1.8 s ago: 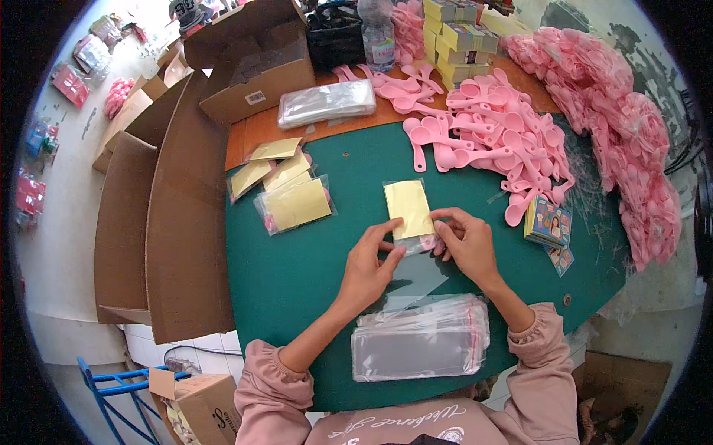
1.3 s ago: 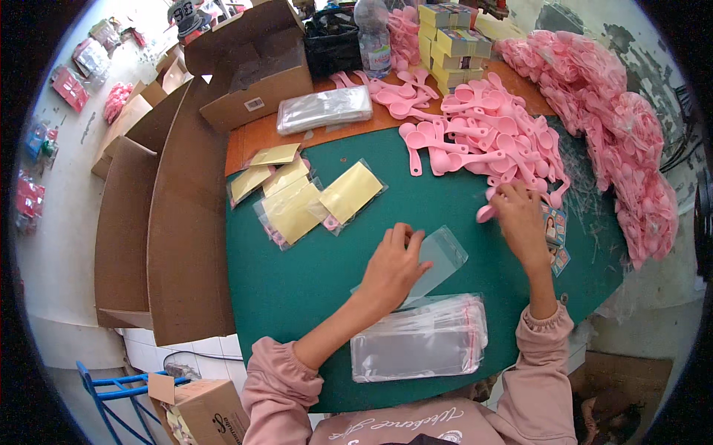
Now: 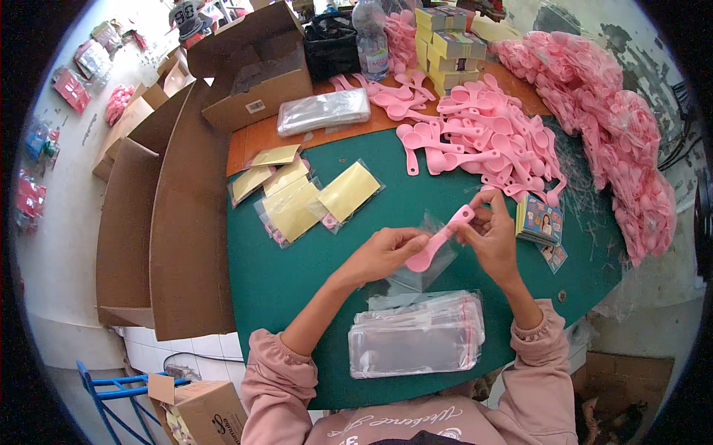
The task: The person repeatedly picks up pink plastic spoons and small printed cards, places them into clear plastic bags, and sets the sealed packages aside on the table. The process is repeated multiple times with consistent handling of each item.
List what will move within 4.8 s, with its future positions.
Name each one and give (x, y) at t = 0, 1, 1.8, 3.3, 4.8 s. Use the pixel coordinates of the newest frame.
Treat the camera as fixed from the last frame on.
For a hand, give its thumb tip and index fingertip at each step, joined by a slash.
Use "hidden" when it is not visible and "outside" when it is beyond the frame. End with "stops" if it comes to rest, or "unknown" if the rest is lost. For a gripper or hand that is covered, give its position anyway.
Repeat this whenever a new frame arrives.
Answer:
clear plastic bag: (418, 263) (412, 256) (411, 278) (426, 215) (430, 216)
pink plastic spoon: (438, 240) (387, 268) (398, 283) hidden (442, 232)
printed card with yellow back: (541, 219) (517, 198) (429, 266) (424, 206) (428, 203)
left hand: (425, 239)/(431, 245) (421, 231)/(432, 242) (440, 253)/(447, 221) (410, 254)/(401, 223) (407, 250)/(413, 241)
right hand: (452, 225)/(468, 204) (537, 202)/(538, 195) (446, 263)/(456, 256) (426, 273)/(427, 262) (450, 248)/(452, 236)

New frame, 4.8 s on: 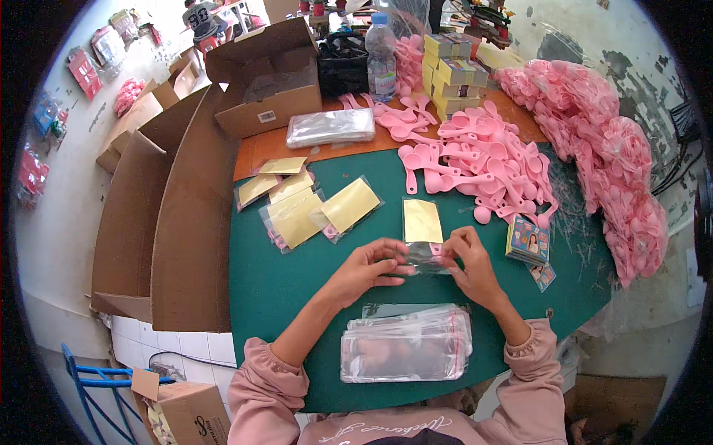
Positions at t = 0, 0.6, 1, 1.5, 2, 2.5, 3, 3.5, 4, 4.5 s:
clear plastic bag: (423, 233) (420, 232) (415, 232) (347, 235) (343, 241) stops
pink plastic spoon: (435, 248) (430, 258) (426, 259) hidden hidden hidden hidden hidden hidden hidden
printed card with yellow back: (422, 220) (420, 227) (416, 228) (347, 233) (344, 240) stops
clear plastic bag: hidden hidden hidden hidden (407, 340) (407, 334) (408, 274) (404, 274) (407, 272) (408, 269)
pink plastic spoon: hidden hidden hidden hidden (475, 212) (473, 219) (453, 234) (448, 236) (446, 236) (425, 258)
left hand: (400, 263)/(407, 255) (407, 261)/(400, 253) (401, 258)/(403, 246) (378, 278)/(375, 258) (428, 337)/(428, 318) (427, 327)/(424, 313) (411, 259)/(403, 247) (411, 256)/(406, 241) (411, 255)/(408, 238) (414, 247)/(422, 247)
right hand: (441, 263)/(444, 252) (438, 255)/(445, 253) (435, 258)/(435, 246) (488, 194)/(485, 181) (492, 203)/(496, 185) (495, 203)/(499, 188) (476, 214)/(479, 202) (472, 218)/(478, 205) (470, 221)/(475, 207) (445, 235)/(452, 218)

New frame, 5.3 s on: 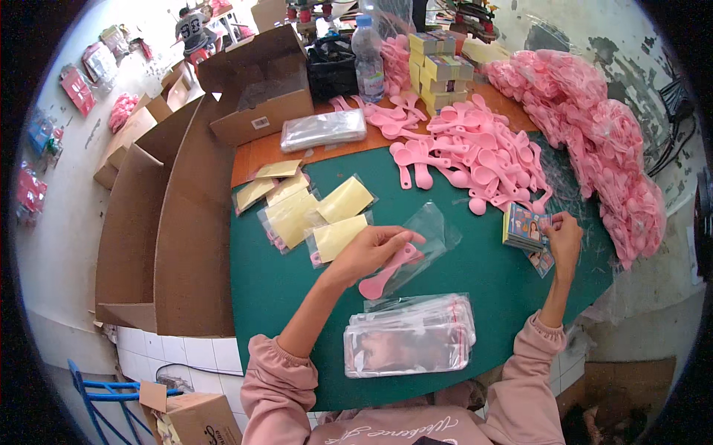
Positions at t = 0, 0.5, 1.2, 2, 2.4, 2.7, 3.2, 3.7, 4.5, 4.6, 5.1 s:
clear plastic bag: (408, 254) (402, 263) (392, 292) (430, 262) (416, 229) (417, 227) (411, 232) (412, 229) stops
pink plastic spoon: (388, 271) (389, 274) (377, 300) (419, 275) hidden hidden hidden hidden hidden hidden hidden
printed card with yellow back: (527, 226) (449, 239) (417, 278) (418, 257) (415, 214) (417, 216) (411, 222) (410, 218) (418, 224) stops
left hand: (408, 235)/(416, 242) (414, 239)/(418, 246) (428, 270)/(431, 243) (403, 275)/(419, 237) (398, 252)/(390, 234) (398, 264)/(392, 236) (398, 261)/(389, 230) (401, 259)/(414, 260) (408, 263)/(403, 260) (407, 261)/(401, 254) (407, 261)/(406, 242)
right hand: (544, 224)/(550, 219) (470, 231)/(473, 227) (429, 276)/(439, 268) (446, 259)/(449, 254) (431, 267)/(425, 236) (412, 278)/(413, 267) (420, 287)/(425, 278) (500, 224)/(500, 189) (436, 253)/(441, 252) (437, 251)/(443, 249) (437, 250)/(437, 233)

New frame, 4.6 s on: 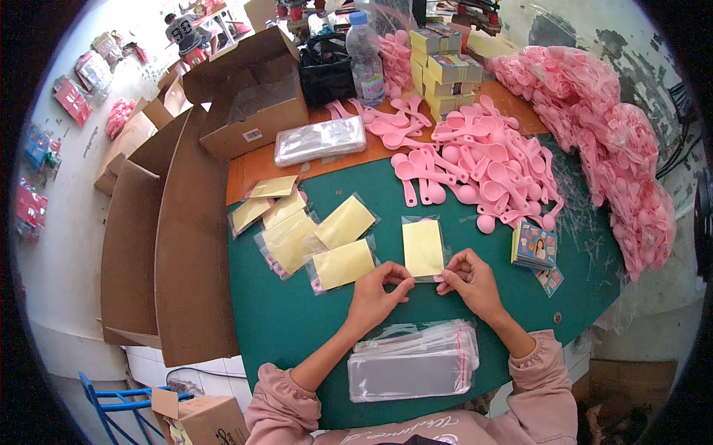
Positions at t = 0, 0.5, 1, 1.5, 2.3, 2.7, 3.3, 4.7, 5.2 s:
clear plastic bag: (423, 249) (421, 249) (336, 221) (314, 220) stops
printed card with yellow back: (423, 248) (421, 248) (336, 220) (314, 219) stops
bunch of pink plastic spoons: (421, 174) (421, 174) (423, 172) (451, 228) (455, 249) stops
clear plastic bag: hidden hidden hidden hidden (415, 358) (409, 357) (404, 334) (414, 301) (414, 304)
pink plastic spoon: hidden hidden hidden hidden (493, 244) (475, 341) (479, 303) (385, 321) (385, 322)
left hand: (411, 283)/(406, 275) (411, 283)/(411, 262) (345, 259)/(338, 225) (378, 289)/(369, 255) (432, 346)/(428, 334) (422, 336)/(416, 327) (418, 320)/(413, 309) (409, 282)/(426, 288) (412, 287)/(427, 296)
right hand: (443, 272)/(449, 270) (442, 271)/(443, 251) (413, 199)/(420, 169) (437, 250)/(427, 221) (479, 264)/(478, 249) (498, 328)/(501, 316) (512, 297)/(521, 281) (551, 240)/(558, 236) (561, 241)/(569, 234)

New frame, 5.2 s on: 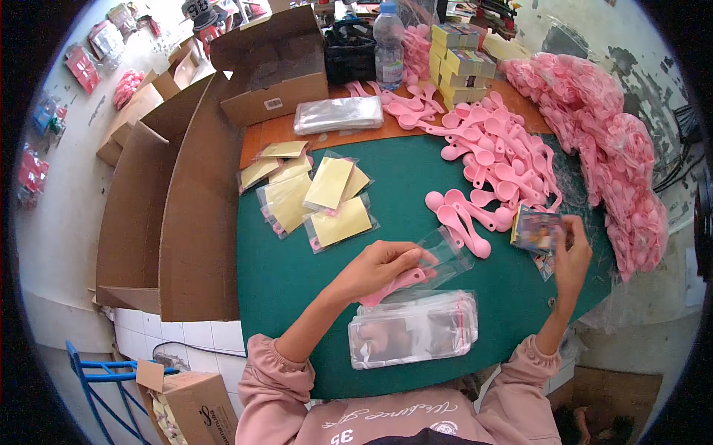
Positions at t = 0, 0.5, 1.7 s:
clear plastic bag: (421, 269) (415, 274) (432, 258)
pink plastic spoon: (392, 286) (395, 287) (422, 267)
printed card with yellow back: (539, 230) (471, 257) (428, 251)
left hand: (422, 251)/(433, 263) (423, 254)/(433, 264) (396, 274)/(406, 230)
right hand: (559, 226)/(566, 221) (493, 248)/(495, 242) (453, 259)/(459, 254)

